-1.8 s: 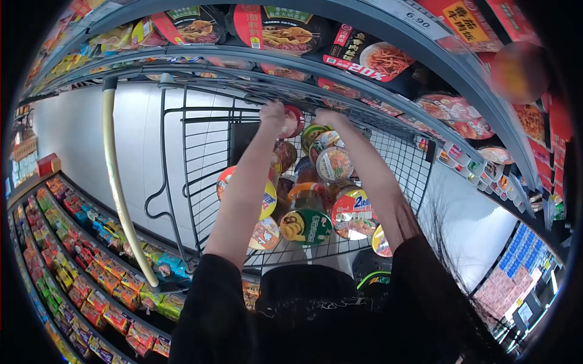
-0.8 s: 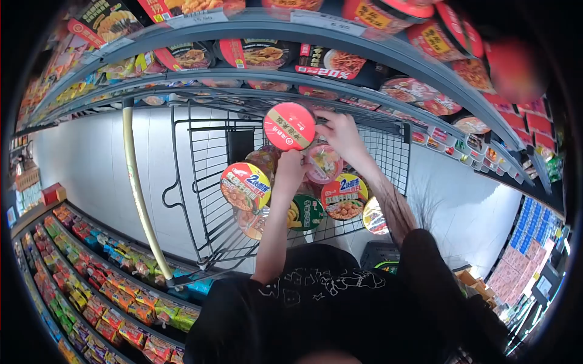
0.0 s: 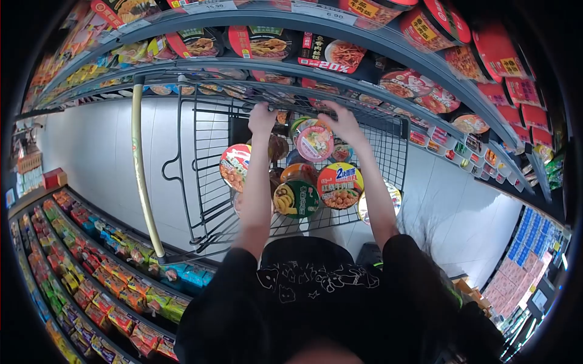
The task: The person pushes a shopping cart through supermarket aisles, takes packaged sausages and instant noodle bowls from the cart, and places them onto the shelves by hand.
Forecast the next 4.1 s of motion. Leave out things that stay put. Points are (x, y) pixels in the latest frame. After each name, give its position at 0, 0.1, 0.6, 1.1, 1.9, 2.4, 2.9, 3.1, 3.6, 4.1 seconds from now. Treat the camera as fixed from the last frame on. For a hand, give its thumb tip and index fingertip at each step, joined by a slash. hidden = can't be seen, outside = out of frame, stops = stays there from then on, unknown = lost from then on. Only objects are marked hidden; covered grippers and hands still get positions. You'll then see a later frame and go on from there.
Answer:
red tomato beef rice tub: (278, 118) (279, 116) (282, 121) (282, 110) (288, 201) (313, 249) (328, 246) (388, 213) (485, 23) (488, 30)
pink noodle bowl: (314, 143) (314, 143) (313, 133) (304, 143) hidden hidden hidden hidden (307, 116) (307, 116)
left hand: (278, 111)/(267, 106) (285, 111)/(273, 105) (294, 127)/(274, 106) (293, 119)/(271, 100) (235, 208)/(279, 179) (260, 220)/(294, 182) (298, 250)/(291, 190) (320, 244)/(301, 192) (298, 240)/(293, 204) (307, 240)/(301, 208)
right hand: (319, 119)/(323, 104) (308, 131)/(313, 108) (302, 155)/(307, 123) (293, 153)/(299, 122) (310, 239)/(324, 207) (319, 292)/(383, 234) (334, 287)/(376, 223) (381, 226)/(441, 184) (458, 16)/(520, 39) unknown

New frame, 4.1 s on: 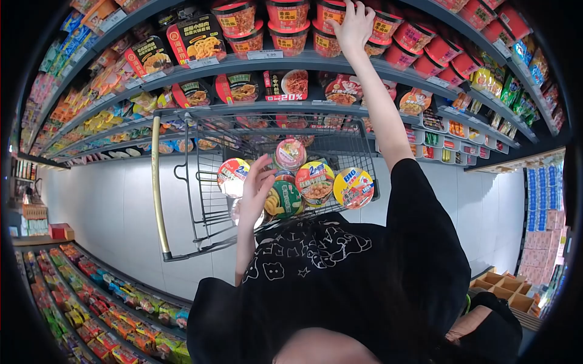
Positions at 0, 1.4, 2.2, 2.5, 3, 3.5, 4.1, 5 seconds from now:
wire shopping cart: (271, 177) (272, 182) (252, 183) (235, 184) (210, 187) (180, 184) (153, 185) (116, 190)
left hand: (273, 177)/(266, 156) (263, 212)/(263, 213) (264, 238)/(259, 232) (249, 241)/(243, 239) (216, 242)/(210, 240) (180, 232)/(177, 230) (142, 226)/(140, 223) (133, 203)/(123, 199)
right hand: (337, 21)/outside (308, 182)/(315, 166) (304, 199)/(315, 179) (291, 203)/(307, 190) (256, 210)/(275, 199) unknown

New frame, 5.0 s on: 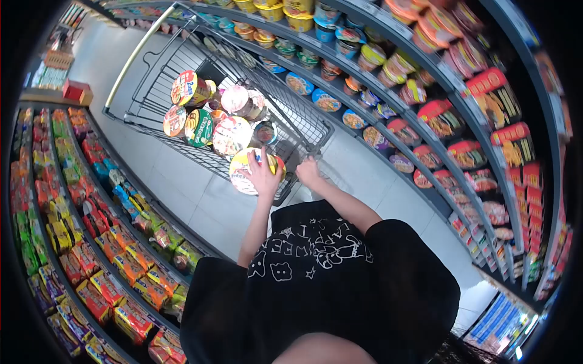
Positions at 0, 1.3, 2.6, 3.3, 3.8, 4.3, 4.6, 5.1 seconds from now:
wire shopping cart: (228, 109) (190, 97) (190, 97) (190, 97) (179, 86) (178, 76) stops
pink noodle bowl: (235, 99) (235, 99) (235, 99) (235, 99) (179, 69) (169, 103) (168, 96) (191, 53)
blue noodle cup: (264, 134) (256, 80) (360, 45) stops
brown and white noodle bowl: (252, 105) (252, 105) (252, 105) (252, 105) (252, 105) (187, 78) (186, 76) (226, 41)
left hand: (280, 165)/(262, 148) (255, 107)/(241, 84) (311, 96)/(313, 96) (218, 90)/(195, 79) (191, 75)/(176, 67) (160, 107)/(165, 106) (156, 100)/(164, 100) (182, 53)/(193, 44)
right hand: (299, 172)/(301, 171) (276, 75)/(274, 74) (359, 43)/(369, 41) (305, 101)/(312, 83) (232, 92)/(232, 72) (199, 92)/(185, 71) (192, 90)/(183, 70) (234, 39)/(235, 33)

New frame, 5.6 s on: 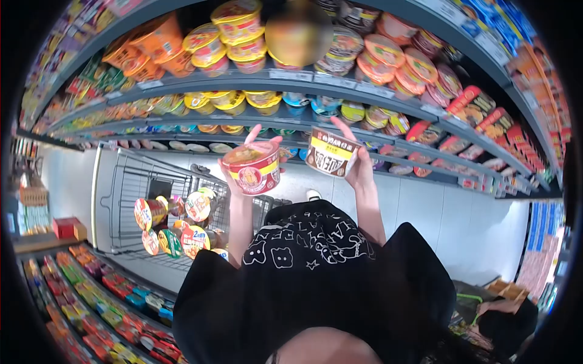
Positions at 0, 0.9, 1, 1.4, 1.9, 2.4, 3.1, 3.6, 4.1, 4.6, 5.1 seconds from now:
wire shopping cart: (173, 209) (173, 209) (173, 209) (173, 209) (173, 209) (173, 209) (173, 209) (173, 216) (180, 217) (193, 212) (204, 203)
pink noodle bowl: (252, 167) (271, 155) (273, 154) (284, 156) (394, 134) (457, 75) hidden hidden hidden hidden hidden
brown and white noodle bowl: (331, 152) (346, 20) (345, 20) (342, 27) (342, 27) (342, 27) (342, 27) hidden hidden hidden hidden
left hand: (214, 161)/(260, 127) (235, 143)/(268, 124) (239, 143)/(271, 126) (253, 146)/(277, 127) (332, 156)/(329, 123) (314, 153)/(317, 134) (297, 178)/(295, 166) (208, 213)/(206, 210) (218, 277)/(219, 274) (227, 264)/(217, 266) (176, 248)/(165, 240)
right hand: (359, 151)/(334, 119) (323, 28)/(366, 18) (325, 28)/(370, 18) (341, 51)/(387, 37) (384, 147)/(411, 128) (451, 78)/(471, 74) (365, 132)/(367, 123) (273, 233)/(263, 225) (271, 222)/(270, 219) (288, 225)/(283, 222) (283, 225)/(283, 217)

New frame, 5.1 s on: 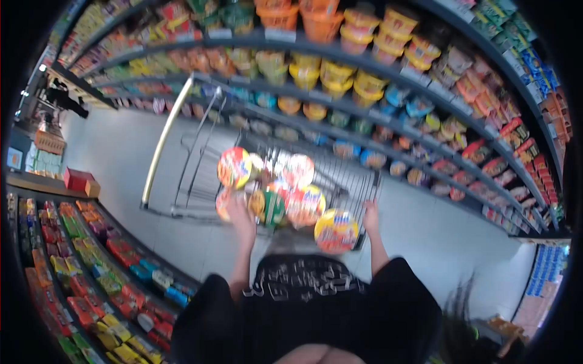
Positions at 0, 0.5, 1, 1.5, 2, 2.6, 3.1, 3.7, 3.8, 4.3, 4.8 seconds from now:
yellow Cup Noodles cup: hidden (261, 170) (261, 170) (255, 167) (247, 155) (242, 161) (274, 181) (445, 149) (450, 136) (442, 124) (436, 121)
red and yellow beef noodle bowl: (234, 167) (234, 167) (232, 168) (218, 202) (218, 188) stops
left hand: (250, 212)/(240, 199) (246, 203)/(235, 194) (228, 181)/(227, 181) (204, 205)/(204, 197) (225, 177)/(228, 139) (230, 166)/(254, 169) (266, 194)/(270, 174) (323, 200)/(322, 189) (324, 199)/(323, 189) (309, 208)/(305, 195) (282, 208)/(280, 197)
right hand: (363, 209)/(364, 201) (344, 215)/(351, 212) (289, 165)/(293, 157) (259, 169)/(264, 162) (266, 158)/(266, 155) (256, 161)/(264, 150) (272, 187)/(308, 171) (431, 150)/(448, 151) (437, 138)/(453, 140) (434, 118)/(450, 117) (421, 132)/(433, 138)

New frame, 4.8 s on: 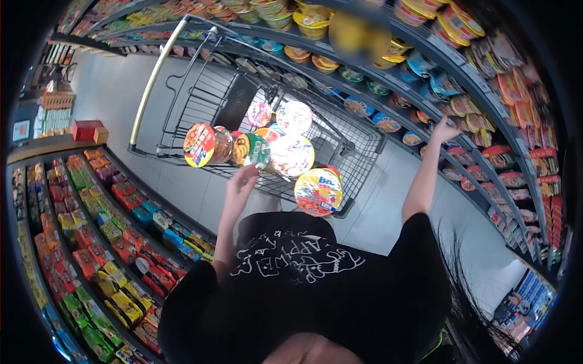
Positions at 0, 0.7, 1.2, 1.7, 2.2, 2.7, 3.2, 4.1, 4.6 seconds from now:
purple noodle bowl: (261, 113) (265, 117) (261, 102) (213, 100) (195, 107) (227, 110) (270, 154) (289, 142) (295, 138)
yellow-rimmed small noodle bowl: hidden hidden hidden (264, 120) (260, 110) (261, 121) (280, 146) (471, 8) hidden
left hand: (255, 177)/(256, 163) (260, 112)/(267, 104) (249, 100)/(248, 94) (194, 98)/(200, 94) (182, 102)/(194, 102) (213, 102)/(223, 92) (268, 144)/(284, 142) (272, 136)/(293, 135) (261, 121)/(296, 131)
right hand: (442, 114)/(455, 124) (311, 187)/(326, 180) (278, 128)/(282, 116) (267, 113)/(270, 110) (258, 109)/(264, 98) (268, 112)/(279, 106) (267, 170)/(291, 140) (479, 22)/(491, 8) (289, 174)/(316, 120)

